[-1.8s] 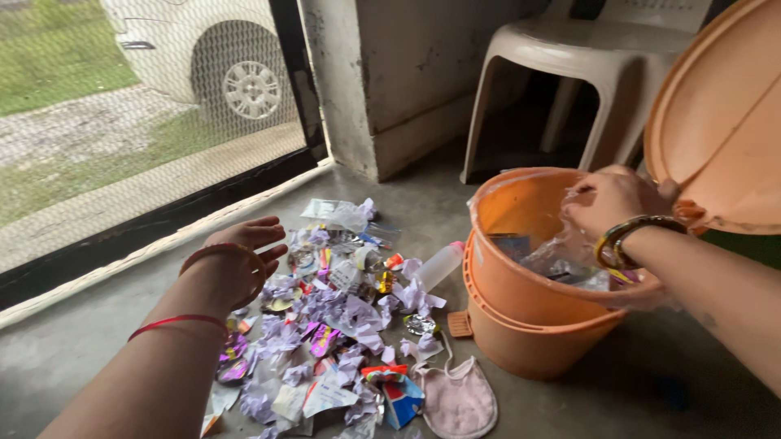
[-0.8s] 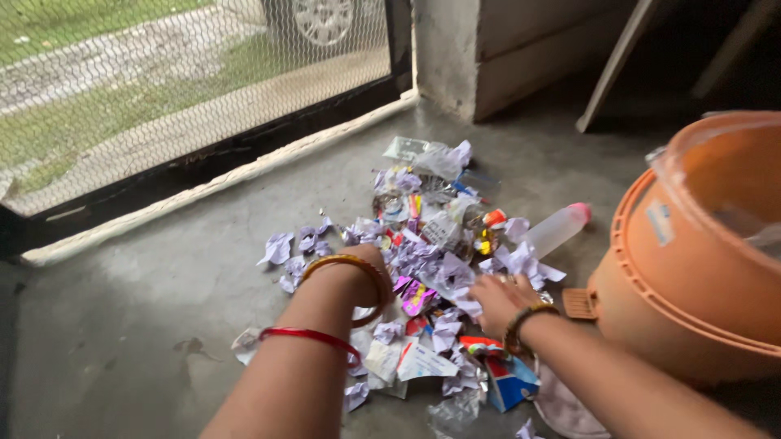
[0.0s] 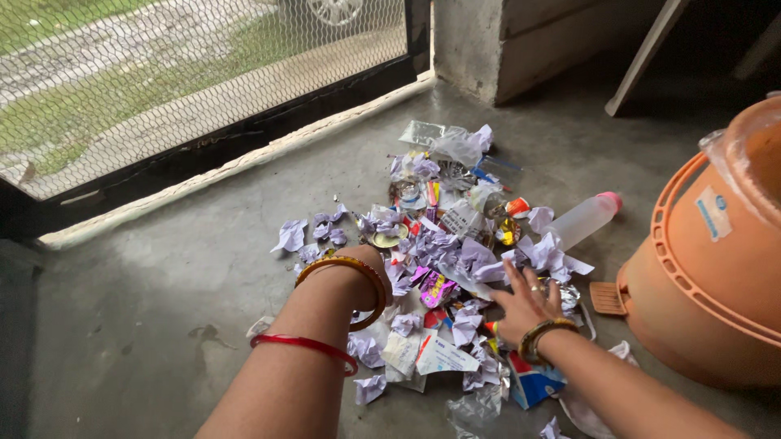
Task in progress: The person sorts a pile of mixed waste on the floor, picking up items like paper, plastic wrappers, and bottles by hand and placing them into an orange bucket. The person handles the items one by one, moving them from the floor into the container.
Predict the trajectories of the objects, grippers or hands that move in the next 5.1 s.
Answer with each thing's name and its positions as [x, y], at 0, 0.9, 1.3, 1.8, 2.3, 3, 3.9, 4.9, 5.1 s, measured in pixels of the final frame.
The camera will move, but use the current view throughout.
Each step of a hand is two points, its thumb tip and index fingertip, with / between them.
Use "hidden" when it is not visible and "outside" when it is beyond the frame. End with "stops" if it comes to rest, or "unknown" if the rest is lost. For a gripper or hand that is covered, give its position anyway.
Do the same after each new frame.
small lavender paper scrap: [509, 259] [509, 252] [563, 77] outside outside outside outside hidden hidden
blue and red carton piece: [535, 383] [535, 383] [535, 383] [535, 383] [535, 383] [535, 383] [506, 360] outside outside
left hand: [390, 296]/[374, 286] [389, 286]/[369, 273] [385, 270]/[366, 252] [350, 248]/[344, 202] [369, 249]/[360, 205] [370, 273]/[362, 232] [391, 284]/[373, 264] [361, 265]/[357, 227] [369, 268]/[364, 229]
right hand: [502, 328]/[491, 296] [530, 275]/[517, 231] [625, 166]/[602, 88] outside outside [751, 257]/[704, 205] [528, 380]/[525, 359] outside outside

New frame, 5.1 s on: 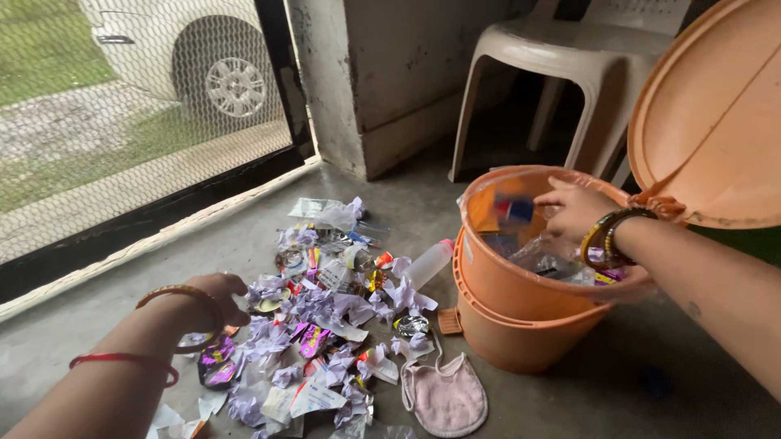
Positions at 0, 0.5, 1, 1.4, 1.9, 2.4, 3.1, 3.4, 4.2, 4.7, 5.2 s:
clear plastic wrapper: [390, 433] [390, 433] outside outside [390, 257] [515, 177] hidden hidden hidden hidden hidden
crumpled lavender paper: outside outside outside outside hidden hidden hidden hidden outside [378, 375] [503, 184]
left hand: [244, 323]/[243, 292] [248, 337]/[253, 313] outside/[357, 429] [349, 437]/[349, 429] [370, 274]/[365, 263] [480, 184]/[485, 169] [478, 239]/[482, 194] [430, 290]/[437, 244] outside [380, 387]/[378, 375] [493, 194]/[502, 176]
right hand: [548, 233]/[537, 199] [480, 223]/[464, 203] [439, 248]/[424, 233] [448, 247]/[433, 235] [513, 225]/[499, 211] [596, 243]/[581, 236] [591, 247]/[591, 247] [558, 227]/[549, 225] [461, 249]/[458, 242] [476, 236]/[468, 228] [547, 221]/[544, 204]

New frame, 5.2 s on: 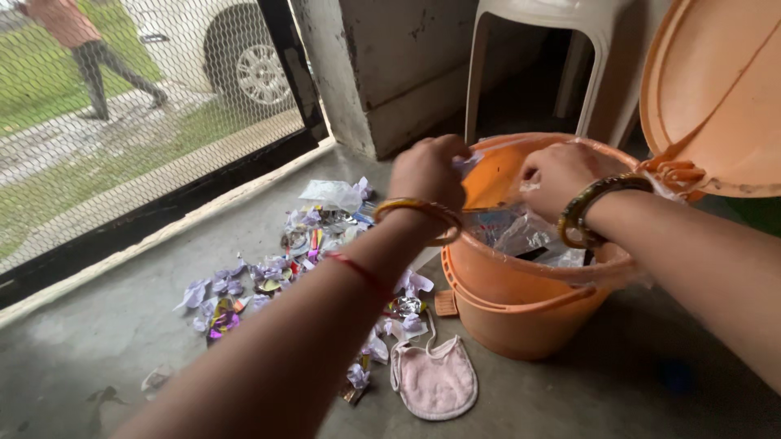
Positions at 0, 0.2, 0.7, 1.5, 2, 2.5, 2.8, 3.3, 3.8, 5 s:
crumpled lavender paper: [465, 160] [505, 219] hidden hidden hidden hidden hidden hidden hidden hidden
crumpled lavender paper: hidden hidden hidden hidden [232, 418] [218, 271] [343, 209] hidden hidden hidden
left hand: [455, 171]/[465, 150] [462, 199]/[483, 157] [325, 277]/[333, 234] outside [220, 431]/[232, 418] [220, 267]/[229, 263] [338, 202]/[343, 193] [491, 191]/[504, 149] [326, 232]/[342, 203] [259, 362]/[269, 338]
right hand: [523, 200]/[524, 182] [534, 190]/[537, 166] [445, 206]/[428, 178] [337, 287]/[305, 263] [319, 282]/[290, 259] [406, 240]/[383, 210] [523, 216]/[504, 184] [582, 218]/[561, 183] [502, 213]/[485, 185] [359, 280]/[346, 264]

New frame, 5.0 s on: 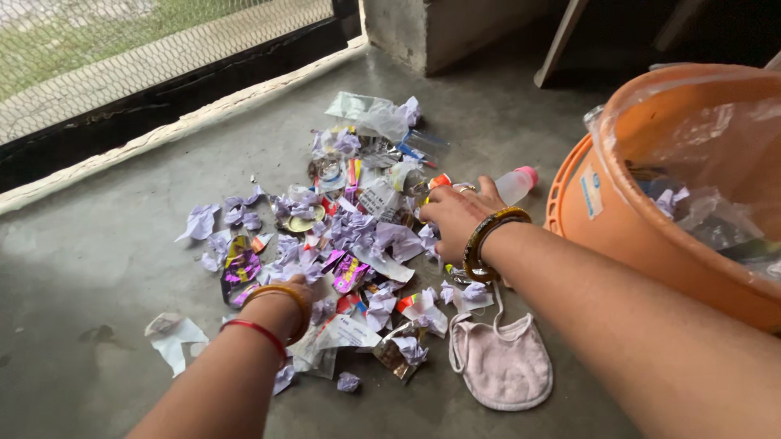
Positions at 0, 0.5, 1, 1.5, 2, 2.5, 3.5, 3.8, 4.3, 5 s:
crumpled lavender paper ball: [311, 284] [352, 144] outside outside hidden hidden hidden hidden hidden hidden
pink baby bib: [505, 365] [505, 365] [505, 365] [505, 365] [505, 365] [505, 365] [505, 365] [502, 373] [493, 368] [489, 316]
left hand: [295, 323]/[303, 292] [357, 205]/[360, 153] [625, 104]/outside outside [591, 194]/[620, 105] [360, 212]/[365, 151] [313, 267]/[311, 242] [295, 271]/[300, 235] [266, 276]/[267, 241] [260, 253]/[266, 199]
right hand: [446, 250]/[425, 223] [472, 218]/[458, 185] [712, 206]/[713, 155] outside [774, 199]/[775, 140] [577, 199]/[565, 151] [510, 377]/[513, 367] [509, 369]/[495, 352] [505, 360]/[484, 348] [526, 275]/[543, 285]

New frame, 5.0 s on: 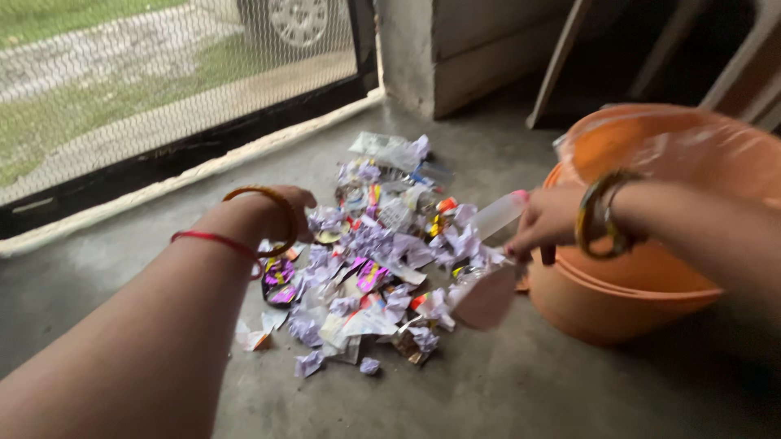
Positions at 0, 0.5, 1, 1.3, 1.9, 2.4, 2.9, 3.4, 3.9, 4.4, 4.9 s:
pink baby bib: [487, 296] [643, 68] [737, 132] [679, 232] stops
Tide detergent sachet: hidden hidden hidden hidden hidden hidden hidden [443, 179] [538, 81] [701, 130] [698, 221]
left hand: [307, 243]/[310, 205] [383, 168]/[375, 127] [476, 163]/[468, 115] [471, 173]/[466, 129] [402, 218]/[405, 179] [370, 278]/[374, 274] [386, 303]/[389, 290] [441, 209]/[439, 188] [548, 117]/[548, 82] [700, 153]/[721, 110] [674, 166]/[690, 128]
right hand: [511, 251]/[525, 261] outside outside [774, 158]/[731, 131] [541, 189]/[527, 153] [485, 247]/[460, 234] [485, 249]/[467, 241] [514, 234]/[497, 220] [603, 179]/[596, 138] outside outside

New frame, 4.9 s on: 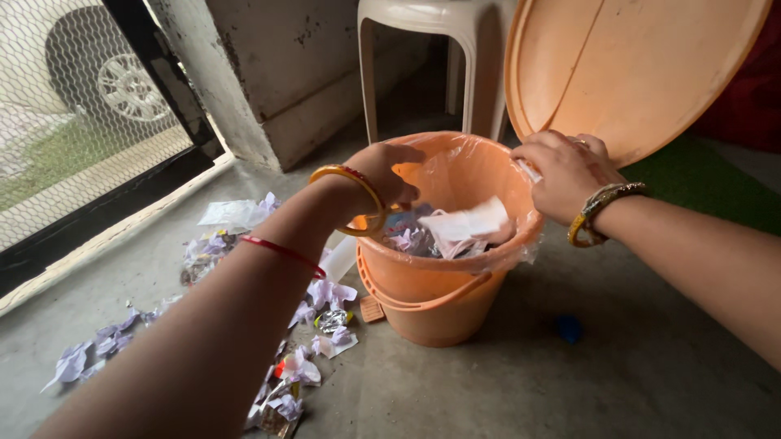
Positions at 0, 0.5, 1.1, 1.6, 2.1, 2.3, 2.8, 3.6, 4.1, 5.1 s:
magenta candy wrapper: [226, 358] [226, 358] [226, 358] [226, 358] [226, 358] [230, 353] [209, 351] [263, 218] [399, 194] hidden
left hand: [410, 195]/[421, 159] [299, 207]/[302, 167] [70, 333]/[79, 277] [58, 436]/[61, 413] outside/[78, 419] outside/[75, 420] [65, 433]/[61, 419] [57, 370]/[68, 325] [92, 348]/[99, 307] [5, 399]/[20, 347]
right hand: [533, 177]/[516, 155] [457, 173]/[427, 151] [289, 221]/[266, 194] [245, 325]/[226, 313] [239, 393]/[230, 378] [241, 400]/[233, 380] [237, 376]/[227, 359] [315, 229]/[286, 216] [447, 197]/[417, 184] [328, 255]/[300, 239]

